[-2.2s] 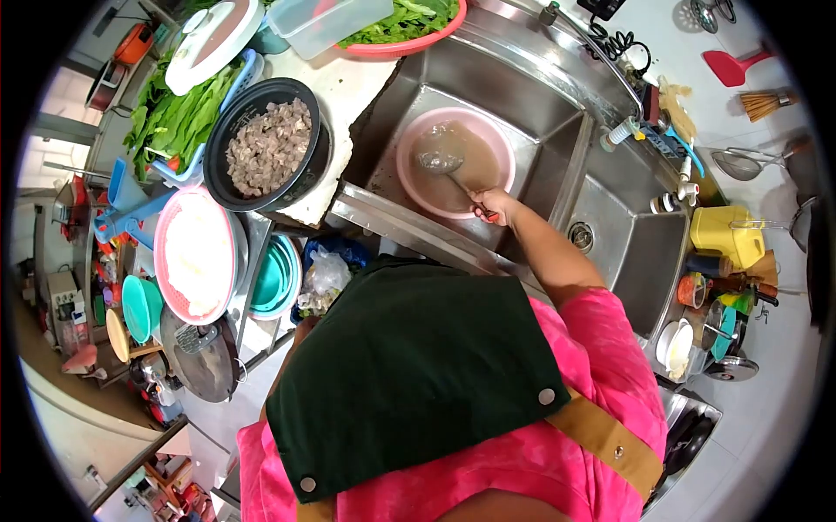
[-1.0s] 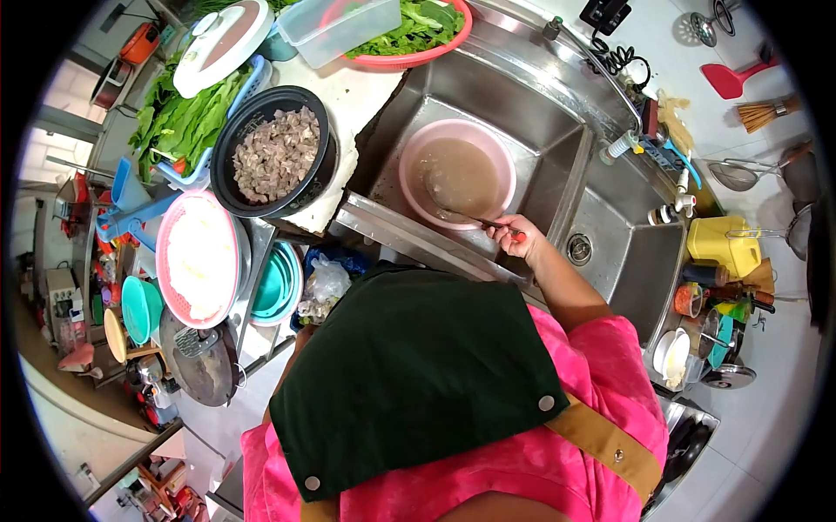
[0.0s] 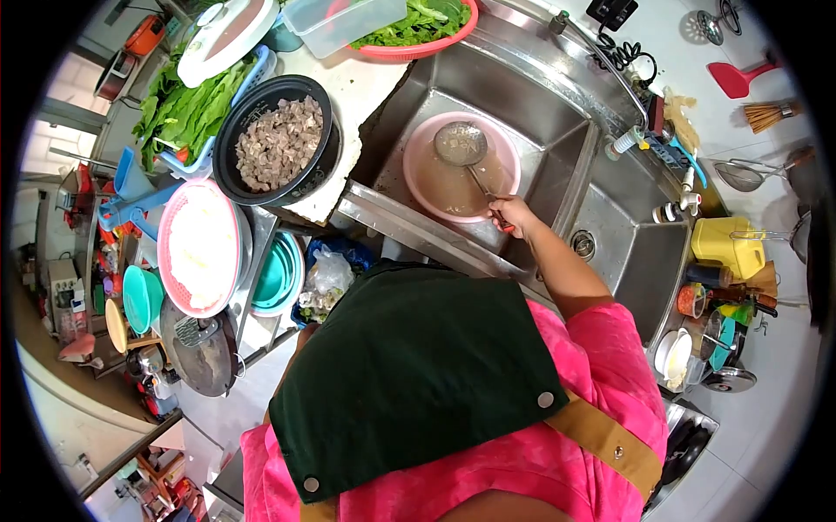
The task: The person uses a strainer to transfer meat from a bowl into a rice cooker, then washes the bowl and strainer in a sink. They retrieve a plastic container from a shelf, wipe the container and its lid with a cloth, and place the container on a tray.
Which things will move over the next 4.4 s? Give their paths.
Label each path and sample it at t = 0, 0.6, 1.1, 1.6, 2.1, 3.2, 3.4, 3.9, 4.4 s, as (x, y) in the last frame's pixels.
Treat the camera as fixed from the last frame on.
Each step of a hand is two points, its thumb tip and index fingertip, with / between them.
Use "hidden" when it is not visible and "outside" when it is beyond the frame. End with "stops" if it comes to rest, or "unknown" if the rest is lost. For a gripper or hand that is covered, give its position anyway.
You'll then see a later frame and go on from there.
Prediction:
metal slotted strainer with red handle: (466, 159) (491, 151) (484, 169) (301, 102) (446, 75) (459, 184) (464, 162) (488, 139) (469, 179)
left hand: (328, 334)/(322, 331) (329, 324)/(323, 320) (331, 317)/(326, 318) (329, 321)/(324, 321) (327, 333)/(324, 334) (327, 322)/(321, 318) (327, 317)/(322, 314) (326, 316)/(322, 313) (327, 323)/(322, 320)
right hand: (491, 205)/(489, 206) (520, 223)/(513, 213) (528, 240)/(521, 224) (444, 218)/(433, 179) (523, 202)/(522, 170) (480, 201)/(480, 206) (489, 200)/(485, 201) (518, 207)/(519, 190) (502, 216)/(499, 216)

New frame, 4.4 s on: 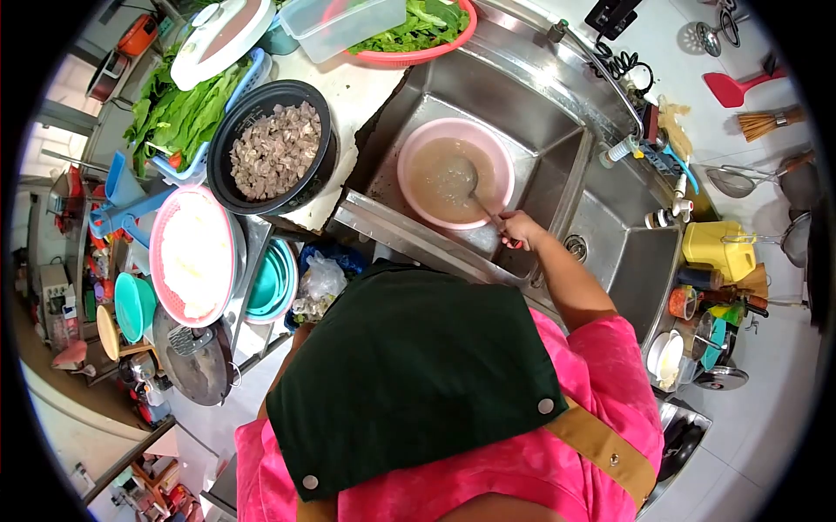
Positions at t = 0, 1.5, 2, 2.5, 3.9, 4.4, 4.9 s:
metal slotted strainer with red handle: (465, 187) (459, 204) (470, 174) (495, 170) (630, 268) (622, 244) (620, 235)
right hand: (497, 224)/(494, 223) (501, 223)/(500, 226) (486, 215)/(482, 218) (514, 246)/(512, 230) (622, 318)/(620, 320) (622, 321)/(624, 306) (624, 318)/(629, 296)

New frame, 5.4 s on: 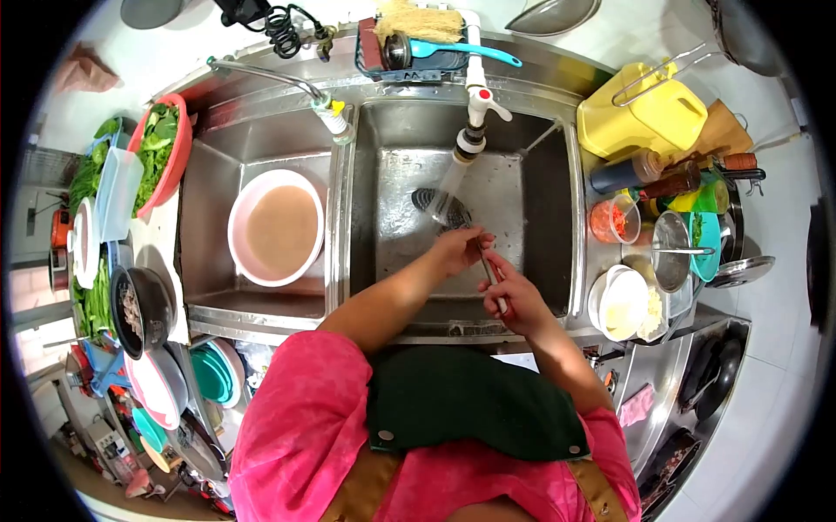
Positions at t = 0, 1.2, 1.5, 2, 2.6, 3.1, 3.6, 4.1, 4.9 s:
metal slotted strainer with red handle: (455, 217) (662, 156) outside outside outside outside stops
pink plastic bowl: (276, 227) (276, 227) (276, 227) (277, 221) (228, 232) (179, 217) (339, 234) (421, 215) (450, 203)
yellow dishcloth: (418, 21) (418, 21) (418, 21) (418, 21) (418, 21) (418, 21) (418, 21) (410, 2) (469, 230)
left hand: (477, 226)/(483, 232) (277, 206)/(278, 207) (262, 250)/(267, 252) (265, 256)/(270, 257) (211, 241)/(203, 241) (177, 277)/(174, 270) (272, 280)/(265, 284) (388, 220)/(381, 216) (403, 194)/(402, 188)

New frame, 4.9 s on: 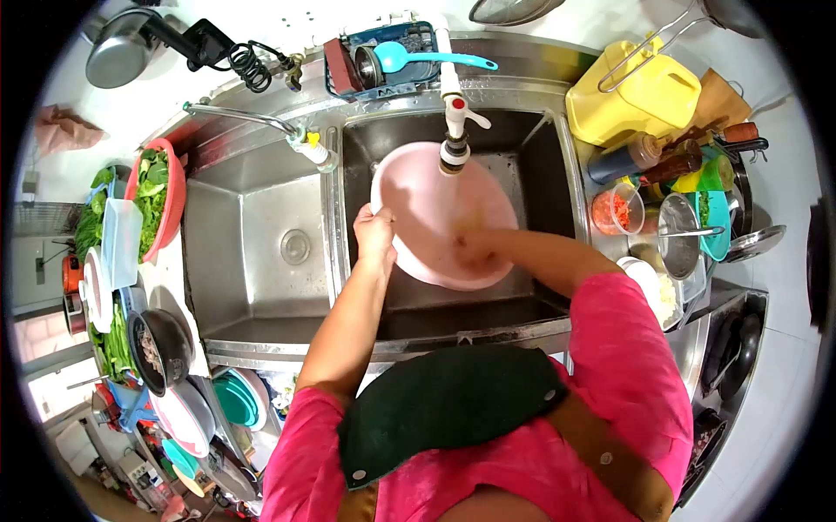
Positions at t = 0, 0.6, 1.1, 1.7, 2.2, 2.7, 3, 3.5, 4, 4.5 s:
pink plastic bowl: (443, 217) (474, 218) (466, 242) (499, 240) (500, 244) (495, 226) (476, 216) (488, 198) (449, 197) (442, 228)
yellow dishcloth: (469, 238) (410, 225) (422, 185) (420, 178) (435, 248) (439, 242) (456, 252) (483, 269) (510, 285) (459, 180)
left hand: (394, 214)/(392, 208) (403, 208)/(405, 217) (403, 228)/(406, 219) (420, 227)/(419, 229) (428, 226)/(427, 224) (442, 196)/(443, 199) (466, 187)/(465, 180) (460, 184)/(445, 167) (392, 188)/(397, 189) (411, 204)/(409, 204)
right hand: (457, 252)/(452, 246) (413, 207)/(408, 215) (457, 187)/(455, 180) (424, 193)/(426, 181) (442, 245)/(429, 235) (435, 235)/(426, 240) (460, 234)/(450, 220) (483, 207)/(472, 192) (511, 252)/(500, 261) (443, 189)/(449, 169)

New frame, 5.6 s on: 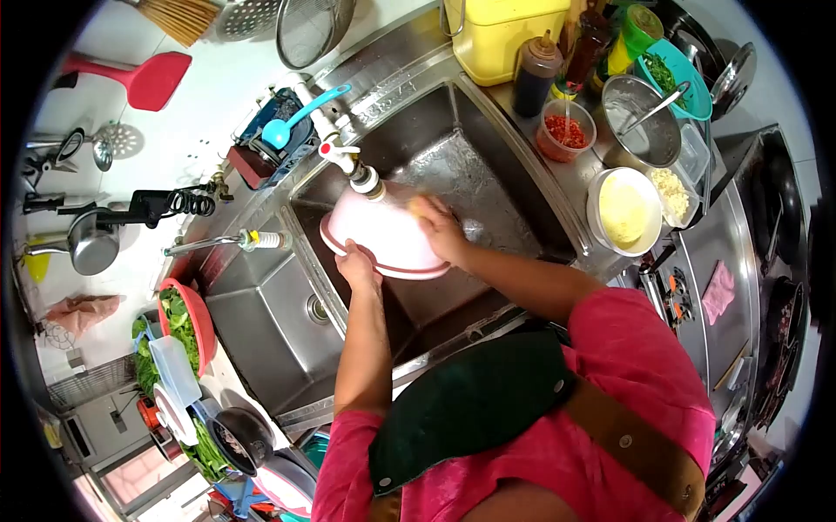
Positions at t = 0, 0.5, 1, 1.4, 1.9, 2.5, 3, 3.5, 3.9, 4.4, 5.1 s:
pink plastic bowl: (388, 231) (404, 247) (402, 219) (409, 213) (435, 228) (305, 229) (281, 286) (294, 344) (313, 390) (298, 340) (301, 333)
yellow dishcloth: (419, 206) (456, 239) (407, 178) (272, 141) stops
white tap handle with red dot: (334, 151) (334, 151) (334, 151) (334, 146) (315, 172) (320, 168) stops
left hand: (349, 242)/(351, 240) (364, 237)/(367, 232) (413, 205)/(408, 193) (409, 281)/(412, 274) (376, 297)/(376, 295) (246, 383)/(257, 351) (260, 422)/(271, 401) (344, 484)/(340, 487) (360, 509)/(344, 510) (300, 468)/(301, 452) (270, 436)/(272, 424)
right hand: (424, 212)/(423, 194) (440, 225)/(435, 218) (370, 145)/(358, 145) (330, 153)/(330, 123) (315, 212)/(324, 198) (518, 204)/(518, 189) (437, 314)/(430, 284) (343, 462)/(343, 437) (348, 455)/(347, 446) (309, 409)/(311, 396) (198, 315)/(200, 314)

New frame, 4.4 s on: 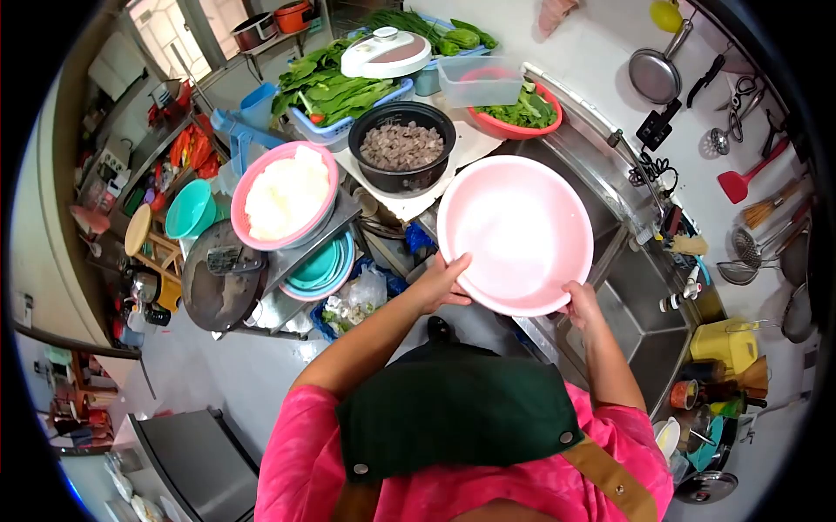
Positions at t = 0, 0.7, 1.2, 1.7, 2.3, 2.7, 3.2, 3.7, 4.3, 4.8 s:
pink plastic bowl: (515, 235) (517, 237) (512, 200) (496, 144) (485, 144) stops
red colander of leafy greens: (517, 108) (515, 107) (517, 90) (504, 99) stops
clear rectangular plastic box: (479, 82) (479, 82) (486, 53) (467, 73) (459, 78) stops
left hand: (469, 261)/(462, 255) (483, 216)/(476, 214) (489, 180)/(487, 177) (468, 106)/(437, 92) (447, 102)/(447, 92) (411, 110)/(414, 100) outside unknown
right hand: (566, 281)/(560, 279) (534, 130)/(534, 131) (546, 109)/(543, 111) (538, 113)/(535, 117) (613, 78)/(620, 75) unknown

